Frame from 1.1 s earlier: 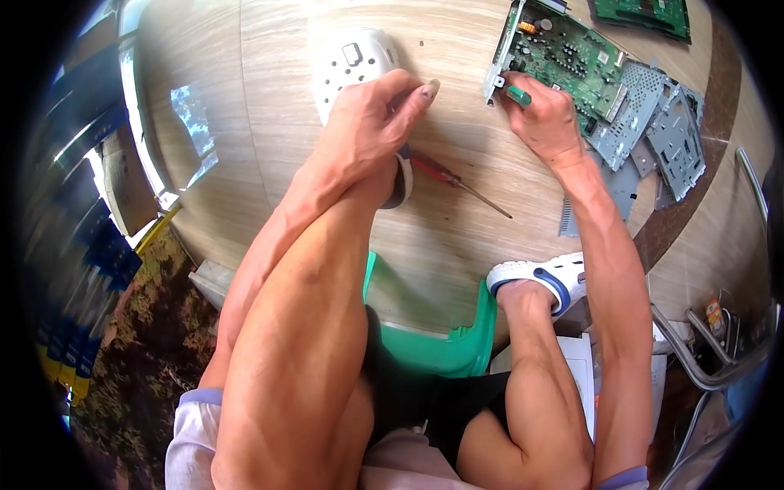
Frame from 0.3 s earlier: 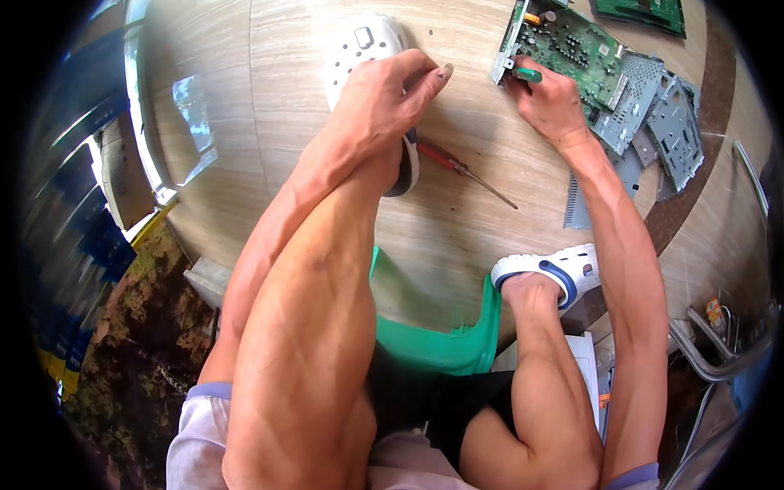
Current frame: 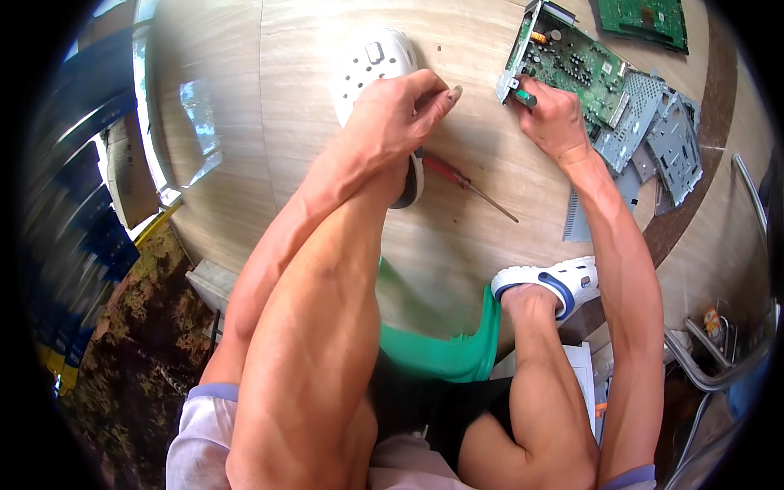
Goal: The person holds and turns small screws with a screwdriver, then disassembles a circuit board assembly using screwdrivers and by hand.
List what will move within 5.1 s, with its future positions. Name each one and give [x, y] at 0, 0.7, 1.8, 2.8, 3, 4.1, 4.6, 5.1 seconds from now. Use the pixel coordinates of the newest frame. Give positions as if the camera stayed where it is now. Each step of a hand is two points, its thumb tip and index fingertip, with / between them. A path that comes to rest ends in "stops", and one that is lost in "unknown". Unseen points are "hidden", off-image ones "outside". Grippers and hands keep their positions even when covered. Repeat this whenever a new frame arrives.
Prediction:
green-handled screwdriver: [522, 94] hidden hidden [540, 118] [535, 113] [561, 134] [589, 198] [584, 191]
left hand: [454, 98]/[441, 92] [516, 117]/[531, 98] [502, 131]/[531, 105] [464, 86]/[451, 82] [466, 89]/[454, 82] [487, 88]/[481, 90] [527, 88]/[536, 117] [520, 87]/[533, 112]
right hand: [518, 96]/[515, 85] [516, 100]/[511, 82] [511, 136]/[529, 99] [533, 123]/[541, 107] [528, 118]/[536, 101] [550, 139]/[560, 121] [572, 201]/[591, 174] [567, 194]/[583, 167]

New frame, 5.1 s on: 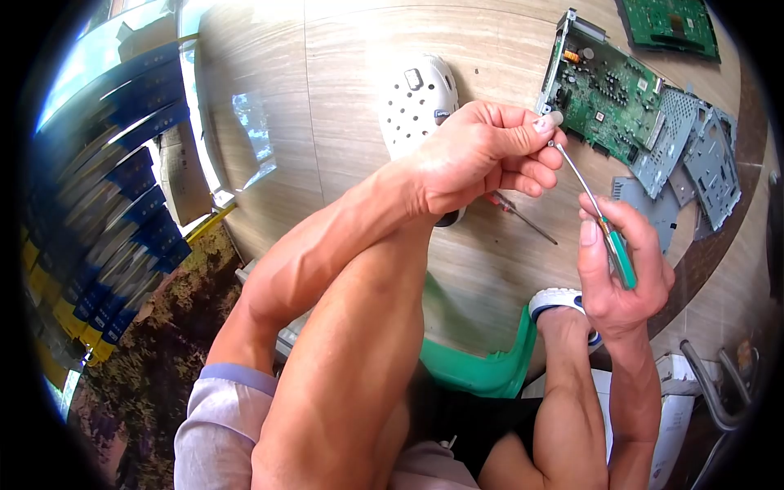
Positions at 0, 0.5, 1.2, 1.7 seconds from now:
right hand: [588, 226]/[603, 200] [587, 222]/[602, 196] [578, 210]/[592, 185] [583, 209]/[594, 185]

